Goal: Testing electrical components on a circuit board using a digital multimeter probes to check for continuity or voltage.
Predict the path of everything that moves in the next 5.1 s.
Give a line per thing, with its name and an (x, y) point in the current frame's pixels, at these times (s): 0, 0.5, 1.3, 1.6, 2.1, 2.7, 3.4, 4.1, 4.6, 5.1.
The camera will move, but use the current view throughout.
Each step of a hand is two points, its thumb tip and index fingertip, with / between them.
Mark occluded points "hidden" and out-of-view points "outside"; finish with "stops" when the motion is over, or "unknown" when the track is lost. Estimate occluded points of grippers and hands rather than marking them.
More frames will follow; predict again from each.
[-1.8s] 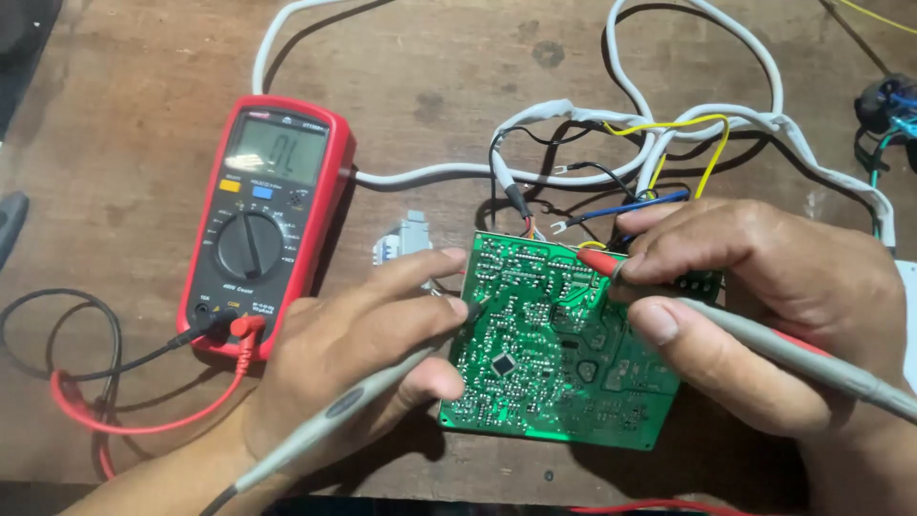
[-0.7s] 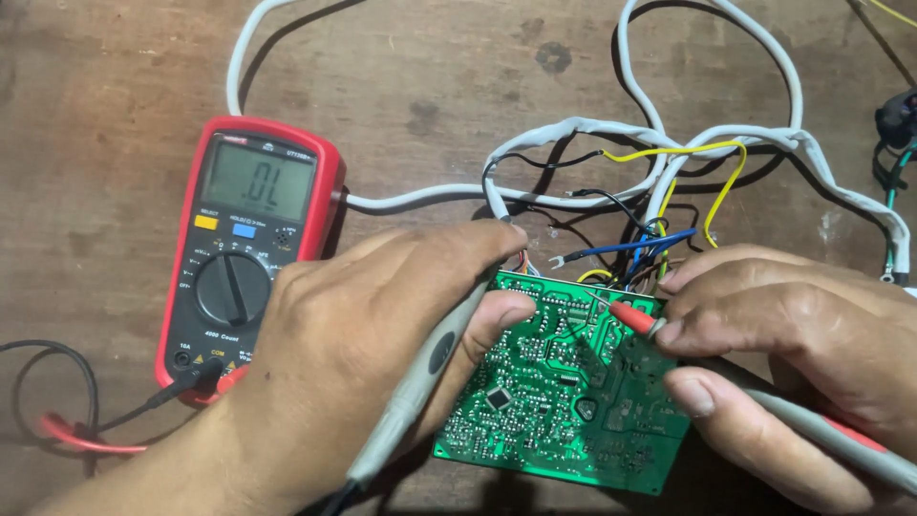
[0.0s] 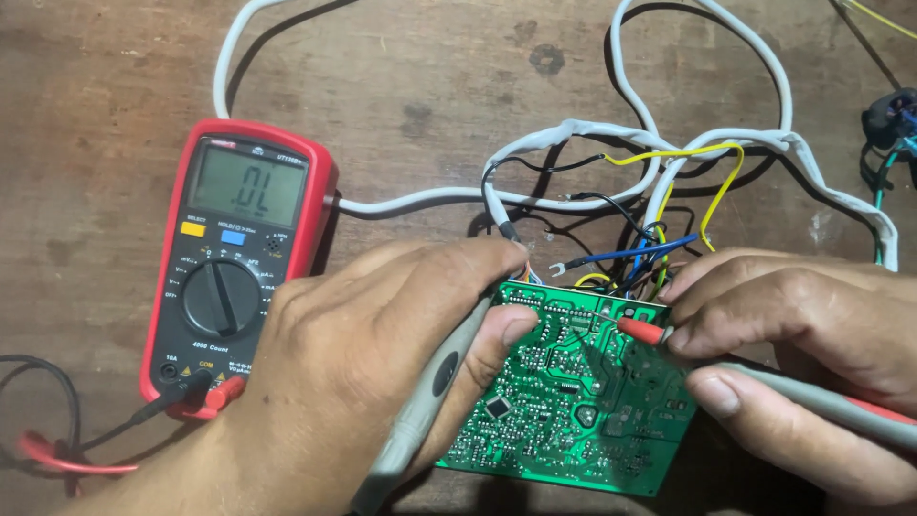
grey test probe with red tip: (759, 380) (737, 391) (701, 398) (697, 398) stops
grey test probe with black tip: (441, 380) (441, 377) (447, 365) stops
green circuit board: (570, 387) (566, 385) (556, 383) stops
right hand: (712, 385)/(683, 350) (680, 400)/(660, 354) (631, 378)/(621, 352) (620, 383)/(612, 352) (623, 385)/(614, 353) (623, 386)/(614, 355) (622, 386)/(614, 356) (618, 384)/(611, 352) (623, 392)/(614, 361) (620, 389)/(612, 362)

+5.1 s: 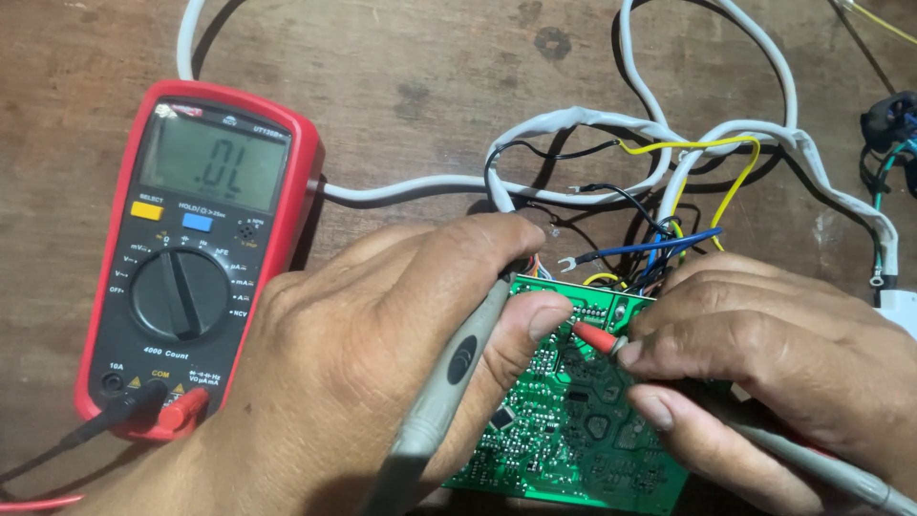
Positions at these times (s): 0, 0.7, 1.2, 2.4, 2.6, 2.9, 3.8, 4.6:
grey test probe with red tip: (728, 410) (737, 412) (765, 434) (774, 382) (760, 388) (759, 388) stops
grey test probe with black tip: (457, 365) (457, 366) (531, 356) (523, 376) (523, 372) (515, 465) (519, 424) (520, 422)
left hand: (547, 304)/(527, 236) (546, 302)/(528, 238) (554, 367)/(604, 327) (550, 366)/(578, 338) (547, 376)/(585, 285) (624, 464)/(606, 406) (540, 366)/(550, 356) (539, 354)/(545, 365)
right hand: (643, 397)/(635, 367) (655, 405)/(638, 364) (726, 478)/(701, 402) (709, 397)/(698, 338) (702, 400)/(679, 350) (700, 388)/(675, 352) (688, 381)/(673, 353) (695, 385)/(676, 354)

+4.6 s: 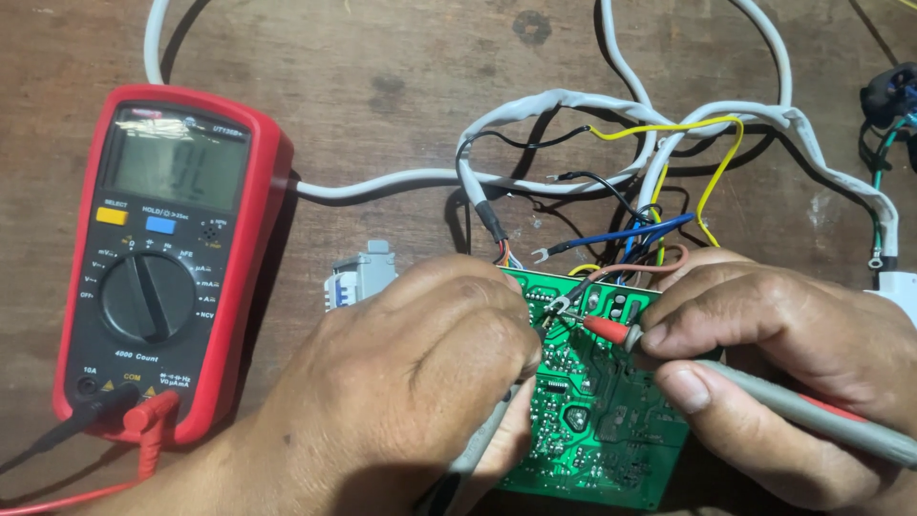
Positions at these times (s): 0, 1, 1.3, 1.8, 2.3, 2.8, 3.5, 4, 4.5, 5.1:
grey test probe with red tip: (736, 380) (739, 382) (739, 380) (712, 357) (701, 333) (713, 358) (844, 333) (793, 364) (738, 417) (739, 413)
grey test probe with black tip: (491, 423) (494, 422) (493, 420) (502, 423) (495, 427) (493, 425) (482, 430) (450, 437) (478, 465) (484, 466)
green circuit board: (562, 386) (562, 387) (561, 385) (581, 383) (583, 367) (574, 378) (577, 386) (563, 380) stops
left hand: (512, 354)/(516, 365) (511, 353)/(518, 362) (517, 357)/(519, 363) (520, 368)/(517, 374) (517, 375)/(520, 356) (516, 351)/(508, 372) (535, 370)/(530, 359) (513, 366)/(493, 367) (503, 410)/(497, 414) (498, 406)/(491, 414)
right hand: (679, 380)/(659, 348) (679, 381)/(654, 347) (677, 379)/(653, 346) (679, 366)/(661, 333) (680, 337)/(667, 314) (672, 360)/(655, 327) (775, 341)/(746, 311) (741, 377)/(718, 334) (677, 427)/(655, 392) (677, 422)/(655, 390)

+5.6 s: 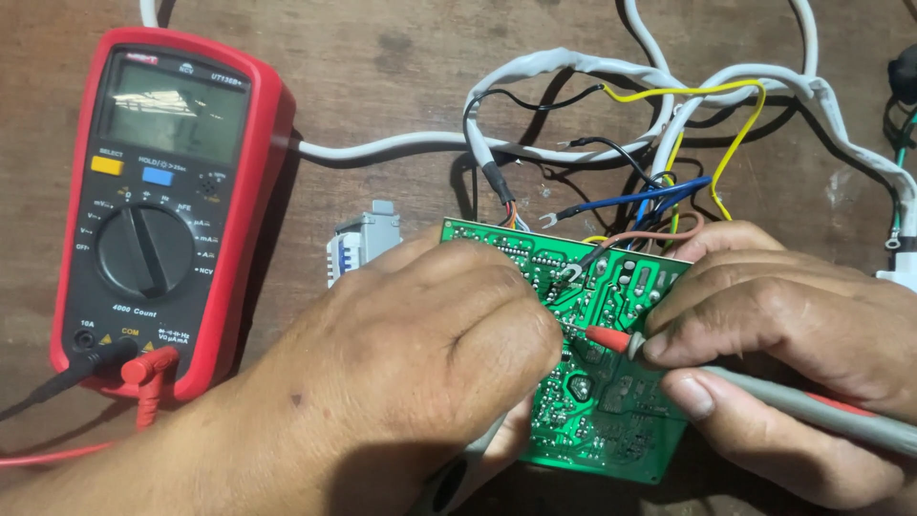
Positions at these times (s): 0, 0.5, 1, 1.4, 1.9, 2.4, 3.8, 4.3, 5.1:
grey test probe with red tip: (745, 384) (742, 385) (742, 386) (699, 345) (693, 327) (750, 375) (757, 364) (675, 418) (676, 406)
grey test probe with black tip: (484, 436) (484, 432) (483, 433) (505, 423) (513, 409) (465, 444) (368, 359) (391, 475) (404, 468)
green circuit board: (565, 353) (564, 351) (564, 353) (580, 342) (591, 326) (574, 341) (576, 338) (553, 346) (556, 337)
left hand: (504, 384)/(489, 378) (502, 381)/(488, 383) (502, 371)/(500, 369) (525, 400)/(520, 359) (537, 363)/(534, 337) (525, 349)/(506, 363) (472, 332)/(465, 313) (453, 386)/(451, 387) (449, 343)/(444, 382)
right hand: (683, 392)/(664, 363) (676, 384)/(655, 359) (675, 390)/(649, 363) (672, 352)/(655, 331) (665, 336)/(659, 323) (676, 362)/(662, 353) (700, 370)/(680, 338) (601, 410)/(587, 376) (596, 381)/(597, 373)

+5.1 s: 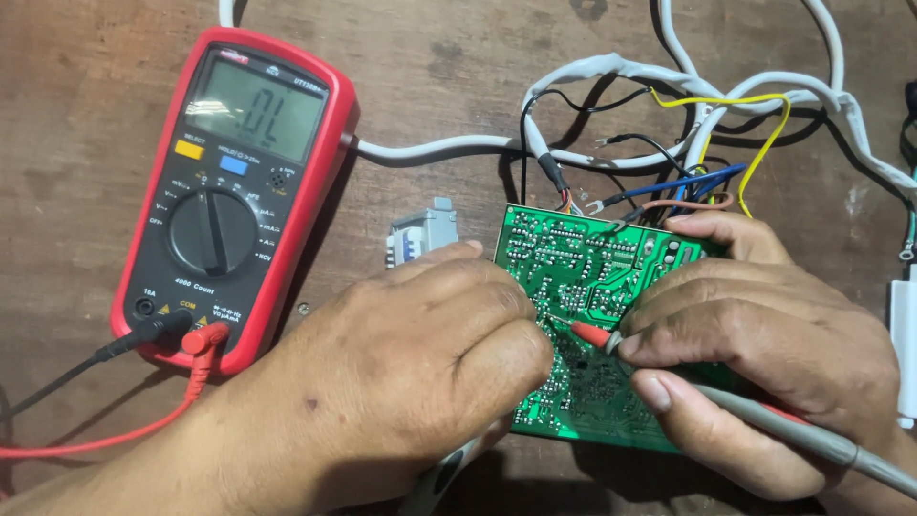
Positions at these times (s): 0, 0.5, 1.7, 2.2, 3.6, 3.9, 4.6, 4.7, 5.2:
grey test probe with red tip: (716, 397) (717, 397) (681, 343) (687, 350) (690, 392) (691, 392) (687, 389) (688, 390) (661, 356)
grey test probe with black tip: (466, 447) (470, 447) (486, 436) (488, 432) (460, 444) (460, 446) (460, 445) (462, 444) (482, 430)
green circuit board: (599, 333) (599, 331) (599, 314) (601, 317) (596, 326) (595, 325) (593, 326) (595, 326) (596, 318)
left hand: (504, 334)/(503, 369) (501, 332)/(507, 364) (533, 367)/(521, 355) (535, 373)/(522, 352) (516, 343)/(495, 350) (517, 331)/(490, 351) (509, 334)/(492, 349) (509, 351)/(499, 344) (508, 368)/(505, 353)
right hand: (639, 374)/(639, 367) (644, 371)/(630, 363) (623, 342)/(627, 306) (621, 345)/(617, 335) (602, 374)/(617, 354) (606, 375)/(616, 352) (602, 371)/(607, 352) (600, 369)/(604, 350) (602, 359)/(603, 338)

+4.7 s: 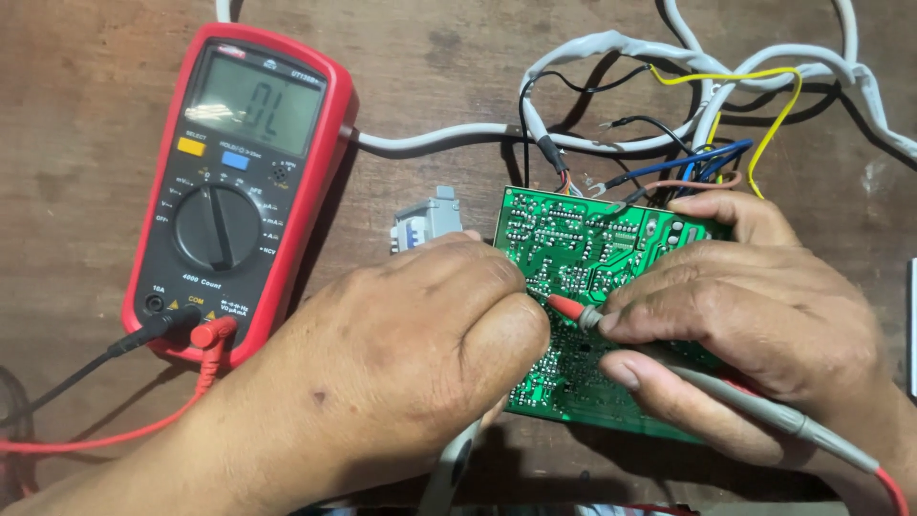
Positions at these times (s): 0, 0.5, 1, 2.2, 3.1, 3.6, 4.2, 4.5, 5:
grey test probe with red tip: (695, 376) (668, 342) (667, 324) (693, 375) (699, 367) (696, 383) (648, 422) (650, 420) (644, 414)
grey test probe with black tip: (467, 434) (487, 420) (491, 410) (448, 443) (451, 458) (454, 467) (455, 463) stops
green circuit board: (599, 314) (601, 306) (609, 292) (613, 321) stops
left hand: (512, 341)/(502, 334) (512, 358)/(508, 343) (508, 331)/(516, 326) (501, 334)/(496, 338) (481, 402)/(464, 388) (485, 399)/(470, 392) (489, 400)/(470, 389) stops
right hand: (604, 357)/(609, 338) (608, 348)/(609, 326) (613, 335)/(614, 307) (605, 354)/(620, 342) (631, 362)/(629, 333) (636, 382)/(632, 342) (578, 396)/(578, 388) stops

